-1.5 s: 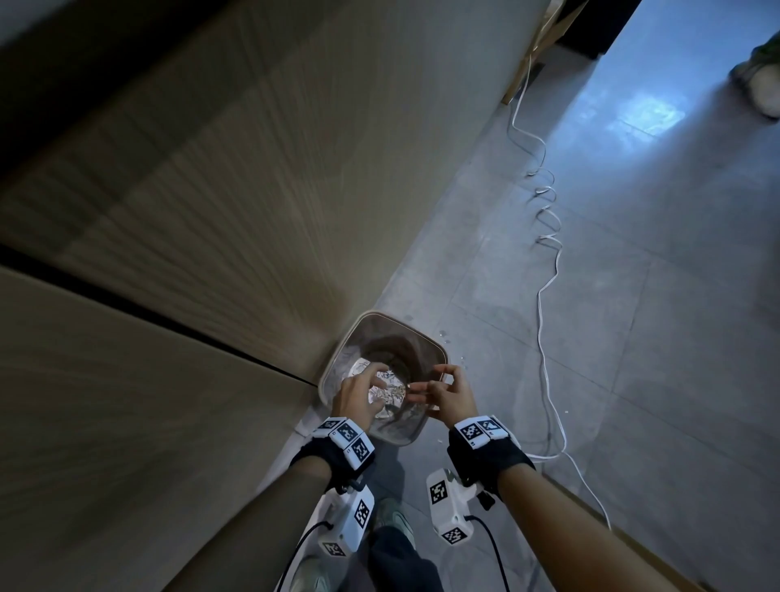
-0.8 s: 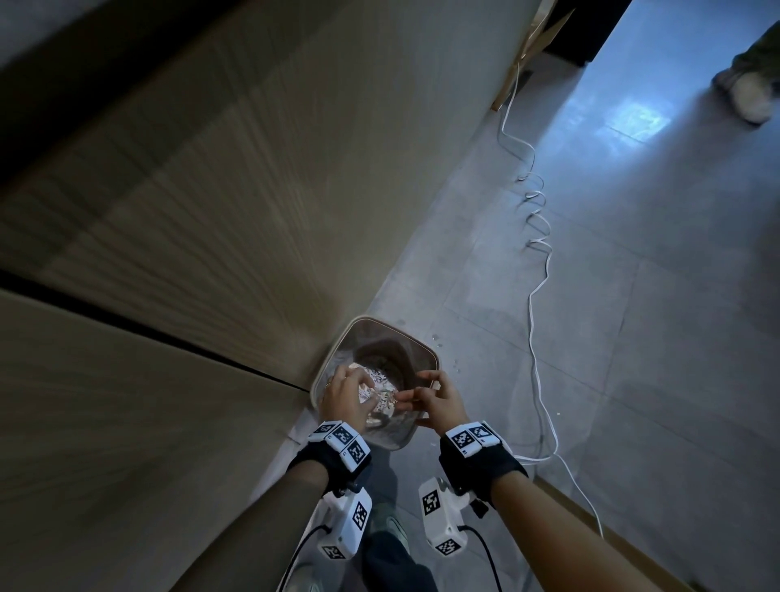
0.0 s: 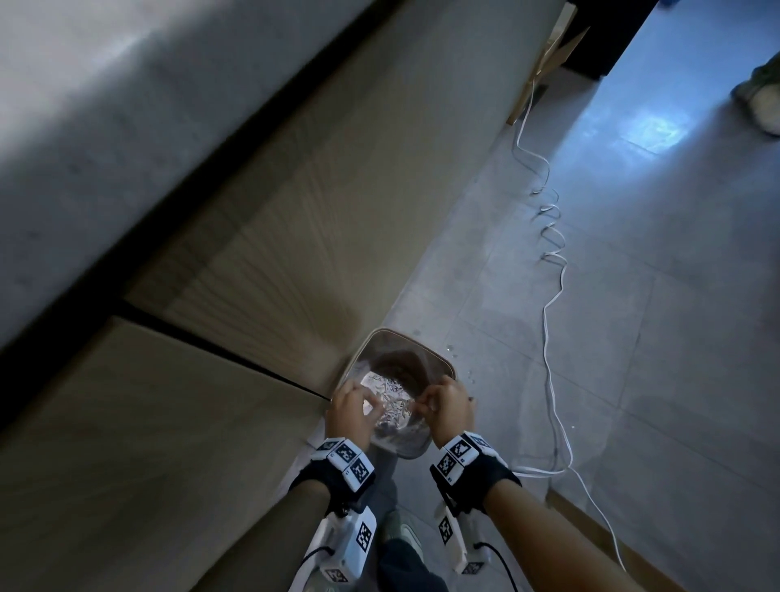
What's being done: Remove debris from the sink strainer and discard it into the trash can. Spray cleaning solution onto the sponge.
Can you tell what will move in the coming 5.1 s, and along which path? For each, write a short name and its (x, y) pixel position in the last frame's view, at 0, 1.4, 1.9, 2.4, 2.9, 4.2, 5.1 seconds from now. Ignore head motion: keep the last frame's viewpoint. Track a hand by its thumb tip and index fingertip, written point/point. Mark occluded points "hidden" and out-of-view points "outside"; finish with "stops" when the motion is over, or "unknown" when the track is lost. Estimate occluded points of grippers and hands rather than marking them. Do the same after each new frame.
left hand: (387, 406)/(379, 410) outside/(434, 570) unknown
right hand: (413, 401)/(415, 401) (545, 458)/(544, 453) unknown

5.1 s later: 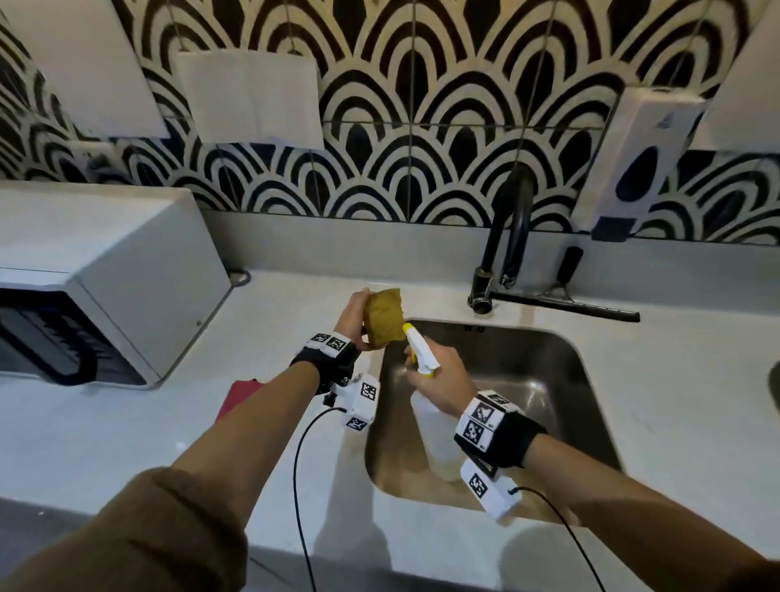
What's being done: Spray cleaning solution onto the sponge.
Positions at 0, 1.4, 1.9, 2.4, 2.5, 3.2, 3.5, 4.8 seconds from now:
yellow sponge: (384, 316) (395, 311) (393, 309) (393, 306) stops
spray bottle with yellow nozzle: (434, 415) (429, 406) (438, 399) (443, 418) (443, 421) (437, 415) (442, 421) (440, 415)
left hand: (374, 288)/(383, 301) (383, 284)/(397, 298) (379, 282)/(394, 292) stops
right hand: (407, 374)/(408, 362) (406, 365)/(408, 353) (418, 359)/(421, 344) (423, 373)/(423, 362) (424, 377)/(425, 366) (414, 373)/(417, 360) (422, 380)/(422, 368) (417, 376)/(420, 365)

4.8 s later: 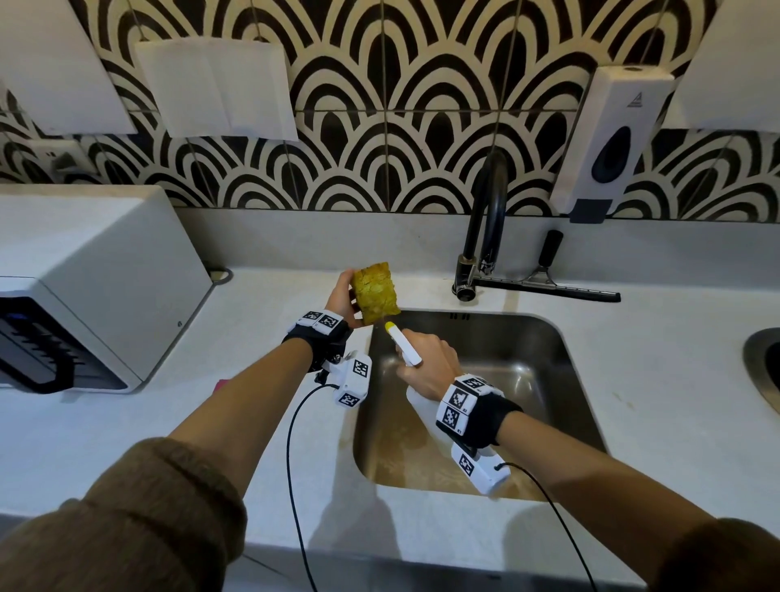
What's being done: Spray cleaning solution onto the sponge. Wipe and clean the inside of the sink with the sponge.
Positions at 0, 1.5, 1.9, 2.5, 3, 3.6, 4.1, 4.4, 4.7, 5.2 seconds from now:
yellow sponge: (375, 292) (366, 294) (325, 300) (226, 333) (242, 360) (353, 431) (421, 390) (423, 368) (416, 354) (392, 337)
spray bottle with yellow nozzle: (425, 403) (419, 397) (376, 365) (292, 346) stops
left hand: (358, 268)/(373, 278) (346, 271)/(364, 280) (305, 277)/(322, 287) (199, 310)/(221, 320) (215, 335)/(234, 344) (325, 403)/(345, 418) (383, 364)/(388, 379) (367, 350)/(366, 336) (372, 335)/(365, 322) (362, 343)/(357, 329)
right hand: (400, 366)/(403, 355) (394, 363)/(396, 352) (357, 329)/(361, 318) (258, 306)/(281, 298) (284, 365)/(316, 313) (340, 433)/(344, 422) (414, 389)/(418, 379) (425, 351)/(424, 365) (414, 348)/(414, 346) (387, 338)/(401, 333)

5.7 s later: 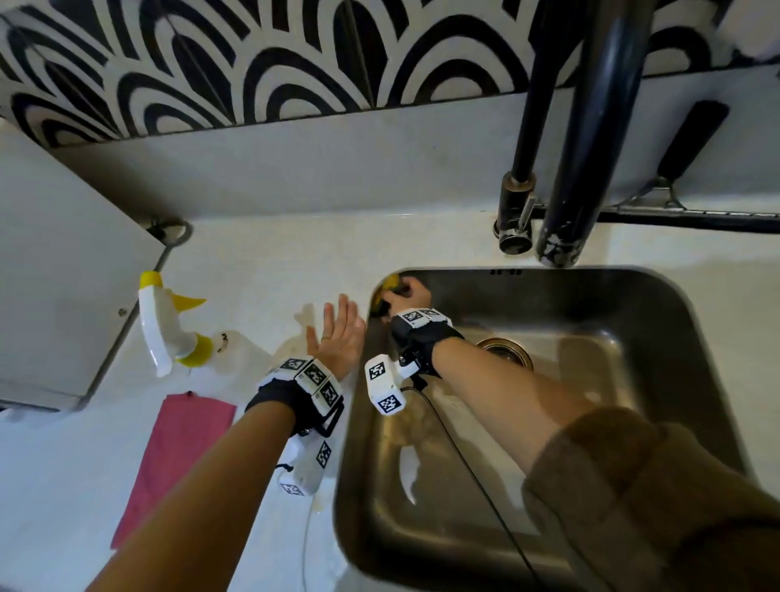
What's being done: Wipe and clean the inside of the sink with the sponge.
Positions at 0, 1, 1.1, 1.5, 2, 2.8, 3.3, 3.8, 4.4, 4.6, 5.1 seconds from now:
yellow sponge: (389, 290) (394, 291) (386, 298) (376, 314) (361, 384) (347, 475) (360, 430) (350, 489) (399, 557) (378, 497) (359, 536)
left hand: (357, 323)/(352, 304) (343, 323)/(333, 302) (342, 321)/(331, 301) (360, 321)/(353, 303) (356, 324)/(350, 304) (360, 325)/(351, 307) (352, 373)/(347, 342) (357, 375)/(347, 344) (354, 375)/(345, 344) (348, 383)/(340, 351) (350, 380)/(341, 348)
right hand: (381, 295)/(391, 284) (388, 300)/(399, 283) (385, 305)/(391, 286) (378, 322)/(382, 306) (370, 390)/(364, 372) (349, 487)/(349, 460) (375, 436)/(366, 408) (352, 496)/(349, 468) (405, 555)/(381, 555) (377, 493)/(368, 469) (372, 549)/(347, 514)

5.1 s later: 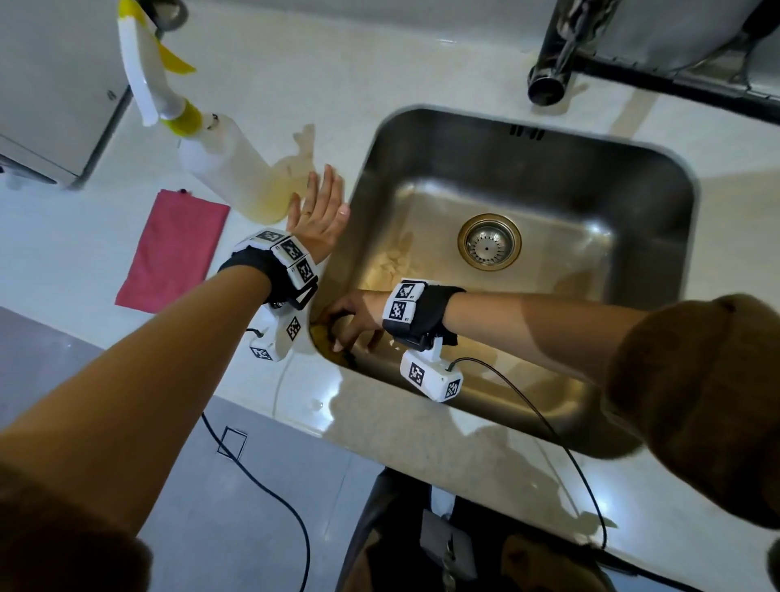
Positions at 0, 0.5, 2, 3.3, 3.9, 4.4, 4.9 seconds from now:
yellow sponge: (328, 339) (399, 374) (392, 177) (369, 222) (339, 317) (377, 369) (329, 338)
left hand: (341, 208)/(337, 176) (346, 200)/(337, 175) (374, 131)/(373, 103) (372, 131)/(372, 103) (371, 131)/(372, 104) (370, 141)/(366, 110) (355, 174)/(352, 143)
right hand: (337, 348)/(321, 324) (413, 381)/(383, 378) (397, 189)/(401, 175) (377, 233)/(378, 219) (351, 329)/(350, 320) (382, 362)/(362, 363) (342, 353)/(327, 339)

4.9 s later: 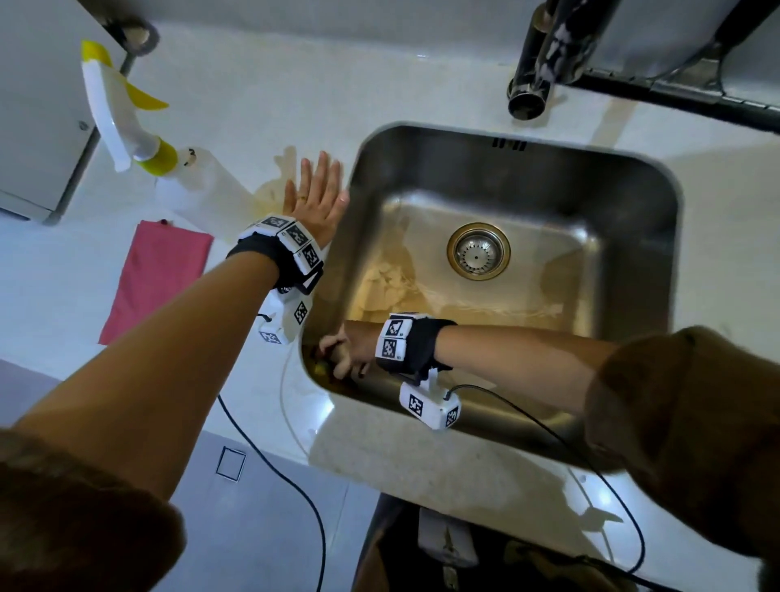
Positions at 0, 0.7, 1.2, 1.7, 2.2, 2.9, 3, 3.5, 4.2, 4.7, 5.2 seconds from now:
yellow sponge: (323, 363) (449, 377) (468, 225) (489, 229) (570, 240) (635, 202) (639, 204) (645, 280) (652, 232) (623, 318) (648, 258)
left hand: (339, 195)/(334, 164) (351, 189)/(336, 160) (433, 206)/(427, 216) (492, 214)/(481, 219) (559, 207)/(573, 242) (632, 214)/(633, 194) (632, 223)/(640, 199) (632, 288)/(656, 272) (630, 243)/(654, 227) (603, 314)/(626, 303) (635, 272)/(651, 252)
right hand: (337, 377)/(321, 363) (449, 369)/(432, 362) (475, 233)/(470, 220) (530, 242)/(540, 240) (703, 264)/(756, 227) (705, 265)/(752, 225) stops

